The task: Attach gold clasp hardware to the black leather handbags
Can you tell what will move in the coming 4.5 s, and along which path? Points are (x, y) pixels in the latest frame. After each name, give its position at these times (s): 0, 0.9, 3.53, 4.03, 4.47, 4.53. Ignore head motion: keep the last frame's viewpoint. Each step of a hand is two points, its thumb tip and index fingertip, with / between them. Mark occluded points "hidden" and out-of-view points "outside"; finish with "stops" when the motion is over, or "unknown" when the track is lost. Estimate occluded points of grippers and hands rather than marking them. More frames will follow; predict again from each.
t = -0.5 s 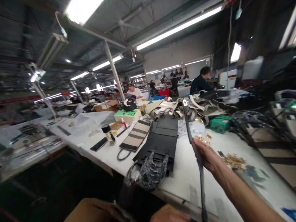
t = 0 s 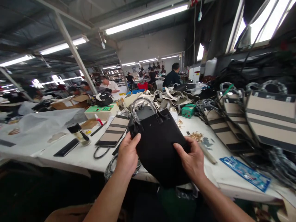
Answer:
black leather handbag panel with wrapped handles: (160, 147) (167, 165) (163, 158) (163, 159) (169, 177) (170, 179)
left hand: (141, 134)/(139, 125) (160, 154)/(160, 151) (169, 158)/(168, 155) stops
right hand: (176, 145)/(180, 141) (186, 155)/(184, 153) unknown

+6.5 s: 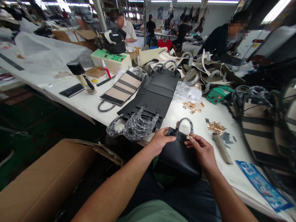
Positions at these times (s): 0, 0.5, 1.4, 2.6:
small gold clasp: (189, 137) (190, 141) (183, 138) hidden
left hand: (178, 140)/(175, 131) (178, 138)/(179, 136) stops
right hand: (191, 139)/(189, 136) (192, 142)/(187, 138) (186, 141)/(180, 136) (184, 141)/(180, 138)

